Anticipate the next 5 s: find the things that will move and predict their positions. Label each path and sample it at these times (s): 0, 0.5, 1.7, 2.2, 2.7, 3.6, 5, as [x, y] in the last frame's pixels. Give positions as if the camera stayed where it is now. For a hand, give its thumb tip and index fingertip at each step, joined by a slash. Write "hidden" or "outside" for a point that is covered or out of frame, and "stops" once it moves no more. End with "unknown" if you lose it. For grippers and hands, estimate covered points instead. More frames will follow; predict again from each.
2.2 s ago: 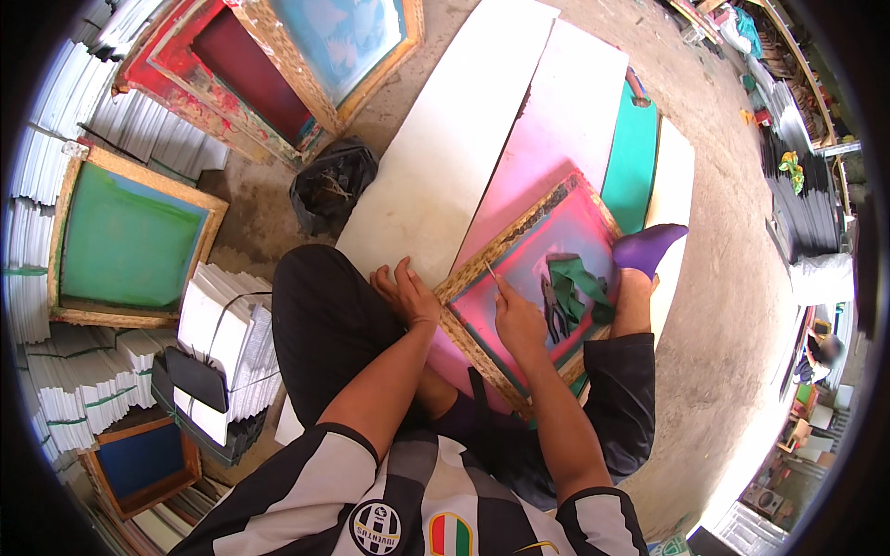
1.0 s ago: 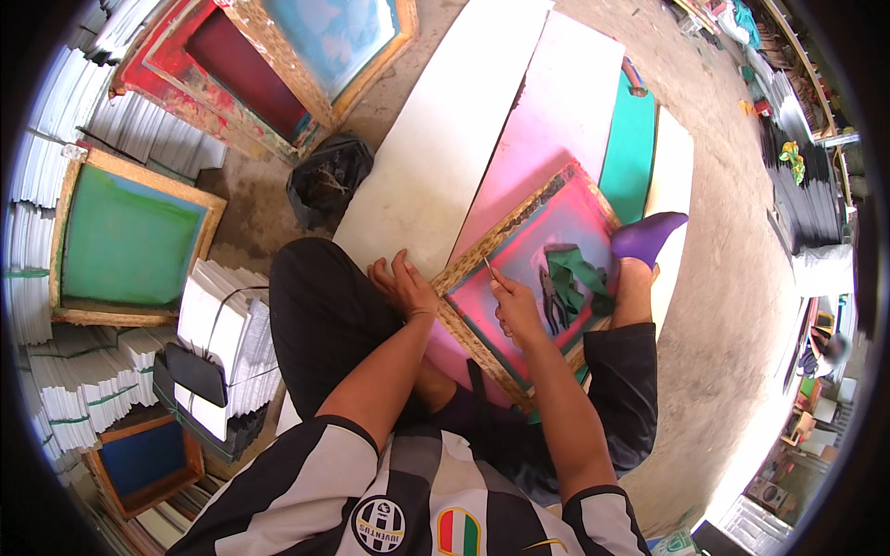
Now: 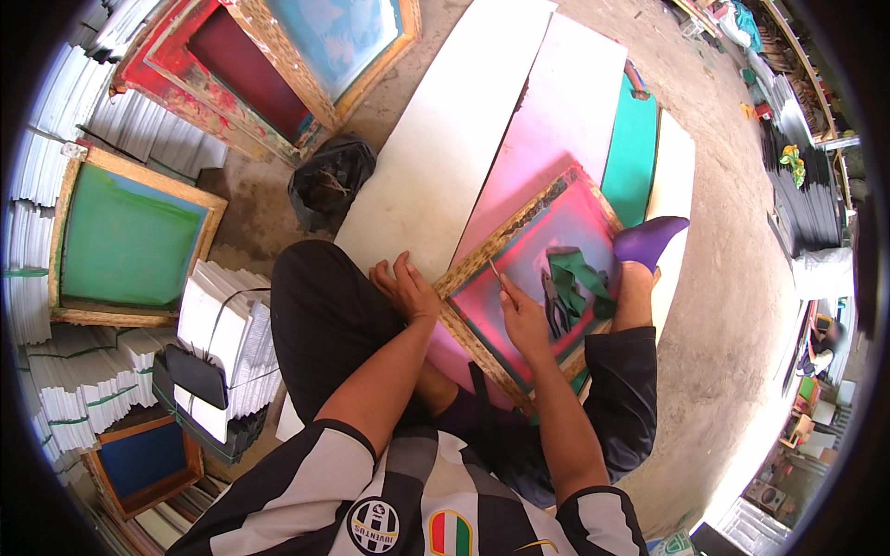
right hand: [504, 294]/[505, 278] [504, 294]/[505, 275] [504, 289]/[504, 269] [506, 293]/[507, 275] [497, 295]/[500, 271] [499, 295]/[500, 275] [489, 292]/[487, 269]

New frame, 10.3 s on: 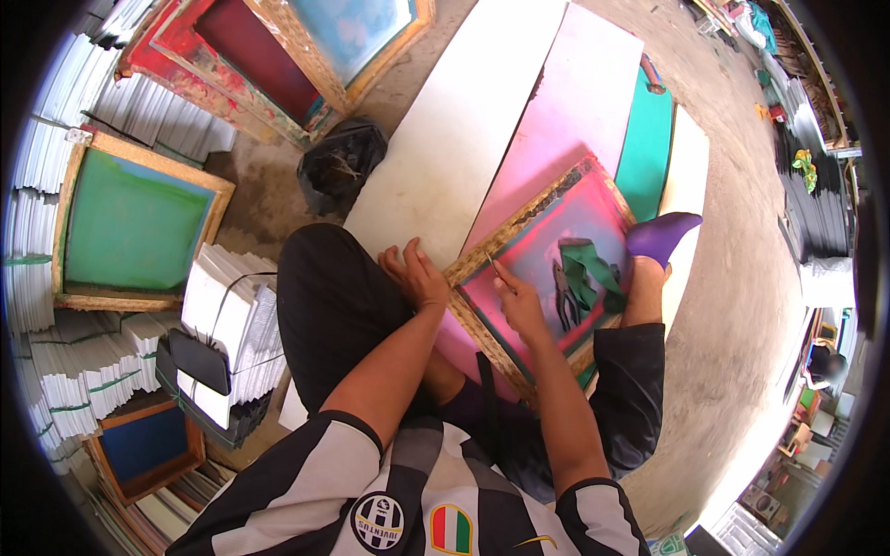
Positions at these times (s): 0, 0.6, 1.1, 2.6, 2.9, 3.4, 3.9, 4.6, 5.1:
right hand: [501, 278]/[501, 259] [498, 285]/[502, 266] [504, 293]/[505, 274] [498, 288]/[498, 270] [503, 286]/[498, 277] [511, 288]/[512, 269] [508, 292]/[509, 272] [504, 291]/[504, 267] [508, 285]/[507, 264]

